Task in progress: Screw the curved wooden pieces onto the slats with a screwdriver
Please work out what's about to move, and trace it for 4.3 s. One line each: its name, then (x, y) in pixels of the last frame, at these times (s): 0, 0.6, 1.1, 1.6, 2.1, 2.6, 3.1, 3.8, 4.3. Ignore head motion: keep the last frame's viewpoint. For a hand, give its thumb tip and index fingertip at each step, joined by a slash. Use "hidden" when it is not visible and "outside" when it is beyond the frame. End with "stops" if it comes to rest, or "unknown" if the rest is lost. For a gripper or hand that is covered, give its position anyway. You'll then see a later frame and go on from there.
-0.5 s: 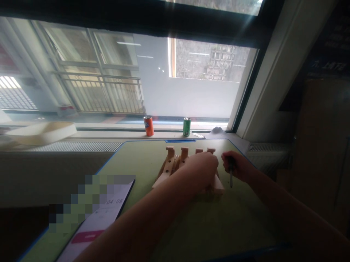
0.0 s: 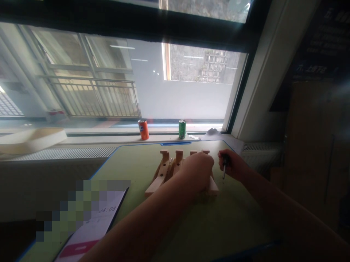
black-handled screwdriver: (225, 167) (226, 168) (227, 168) (225, 185) (222, 185) (235, 160) (224, 157) (220, 153) (218, 155)
left hand: (209, 176)/(209, 172) (210, 172)/(211, 167) (215, 165)/(205, 167) (211, 171)/(208, 172) (211, 173)/(212, 174) (205, 172)/(214, 166) (224, 165)/(224, 157) (224, 161)/(220, 162) (224, 162)/(220, 161)
right hand: (221, 152)/(221, 157) (221, 151)/(221, 157) (220, 152)/(220, 158) (211, 167)/(214, 173) (211, 167)/(213, 173) (238, 145)/(238, 145) (228, 154)/(230, 143) (224, 156)/(218, 147) (223, 156)/(218, 147)

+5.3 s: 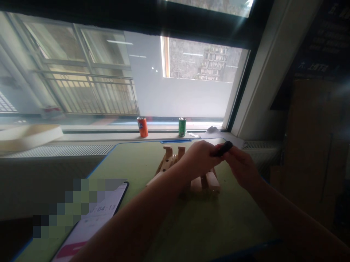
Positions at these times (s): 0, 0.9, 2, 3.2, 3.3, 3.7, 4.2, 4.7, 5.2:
black-handled screwdriver: (219, 153) (216, 150) (224, 154) (216, 158) stops
left hand: (226, 160)/(218, 163) (222, 157)/(215, 154) (226, 168)/(221, 162) (220, 168)/(218, 164) (220, 168)/(216, 165) (222, 169)/(213, 168) (223, 169)/(216, 164) stops
right hand: (223, 155)/(218, 147) (219, 144)/(215, 136) (224, 157)/(224, 153) (215, 155)/(217, 157) (214, 153)/(217, 155) (213, 153)/(217, 157) (215, 152)/(219, 157) stops

